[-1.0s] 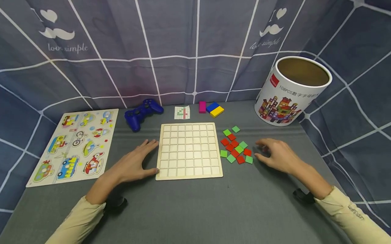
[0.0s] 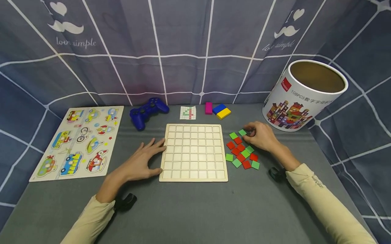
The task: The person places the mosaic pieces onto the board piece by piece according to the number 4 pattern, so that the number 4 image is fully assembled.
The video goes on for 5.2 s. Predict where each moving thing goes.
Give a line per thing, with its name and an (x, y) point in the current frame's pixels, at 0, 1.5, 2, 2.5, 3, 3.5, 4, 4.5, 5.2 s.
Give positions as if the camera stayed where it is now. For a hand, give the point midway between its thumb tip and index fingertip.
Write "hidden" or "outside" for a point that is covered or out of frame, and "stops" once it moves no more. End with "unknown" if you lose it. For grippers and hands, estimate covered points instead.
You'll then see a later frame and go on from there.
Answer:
green square mosaic tile: (243, 132) (214, 126) (203, 127) stops
green square mosaic tile: (250, 149) (250, 149) (250, 149) (250, 149) (250, 149) (250, 149) (250, 149) (249, 149) (248, 141)
right hand: (243, 133) (213, 128) (203, 128) (200, 130) (207, 127) (227, 132) (243, 141) (250, 149) (249, 143)

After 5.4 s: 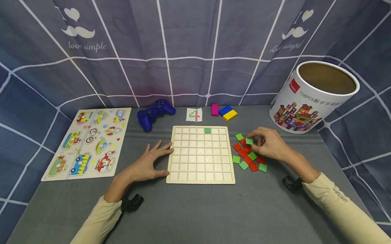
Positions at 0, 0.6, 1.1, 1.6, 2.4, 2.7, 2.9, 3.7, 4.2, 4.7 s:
green square mosaic tile: (249, 141) (225, 139) (209, 136) (201, 137) stops
green square mosaic tile: (239, 137) hidden hidden hidden hidden hidden hidden (238, 136) (231, 135) (216, 138)
right hand: (250, 142) (224, 140) (210, 136) (201, 138) (201, 137) (211, 134) (223, 132) (237, 137) (229, 136) (214, 140)

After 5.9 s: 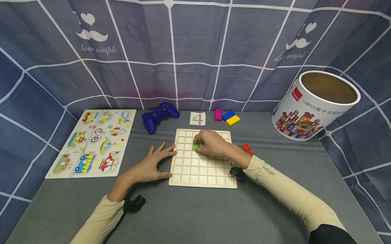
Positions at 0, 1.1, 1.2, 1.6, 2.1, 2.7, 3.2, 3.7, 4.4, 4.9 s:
green square mosaic tile: (238, 164) (238, 164) (238, 164) (238, 164) (239, 164) (232, 160) (215, 157) (202, 155) (188, 154) (187, 153)
right hand: (193, 150) (225, 154) (227, 156) (236, 163) (238, 166) (230, 163) (214, 160) (201, 157) (187, 156) (185, 156)

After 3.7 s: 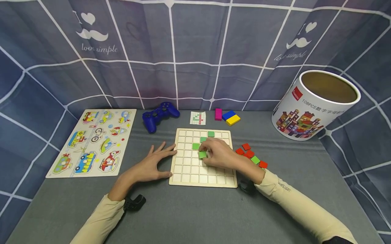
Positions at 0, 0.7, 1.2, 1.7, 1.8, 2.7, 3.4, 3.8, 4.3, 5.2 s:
green square mosaic tile: (202, 155) (189, 153) stops
green square mosaic tile: (246, 169) (246, 169) (246, 169) (246, 169) (246, 169) (246, 169) (246, 169) (246, 168) (236, 161) (204, 160)
right hand: (201, 157) (187, 155) (185, 155) (185, 155) (185, 155) (216, 152) (241, 168) (245, 172) (234, 165) (203, 162)

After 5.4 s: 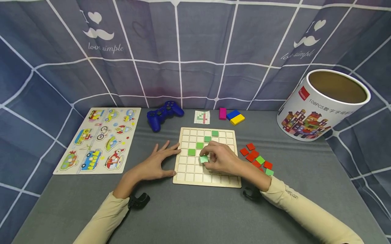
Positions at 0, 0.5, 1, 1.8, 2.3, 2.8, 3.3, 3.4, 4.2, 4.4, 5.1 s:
green square mosaic tile: (204, 159) (195, 160) (191, 159) stops
green square mosaic tile: (260, 160) (260, 160) (260, 160) (260, 160) (260, 160) (260, 160) (260, 159) (261, 158) (262, 153) (262, 150) (235, 155)
right hand: (202, 162) (192, 162) (188, 163) (210, 164) (236, 163) (258, 159) (261, 161) (261, 160) (263, 156) (263, 154) (236, 158)

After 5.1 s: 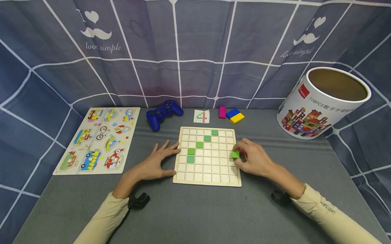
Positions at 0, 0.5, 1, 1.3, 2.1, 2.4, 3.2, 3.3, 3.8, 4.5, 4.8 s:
green square mosaic tile: (235, 155) (220, 157) (209, 158) (203, 160) (199, 160) stops
right hand: (236, 157) (220, 160) (209, 161) (202, 162) (199, 162) (205, 161) (239, 161) (243, 160) (262, 165) (268, 174) (270, 173)

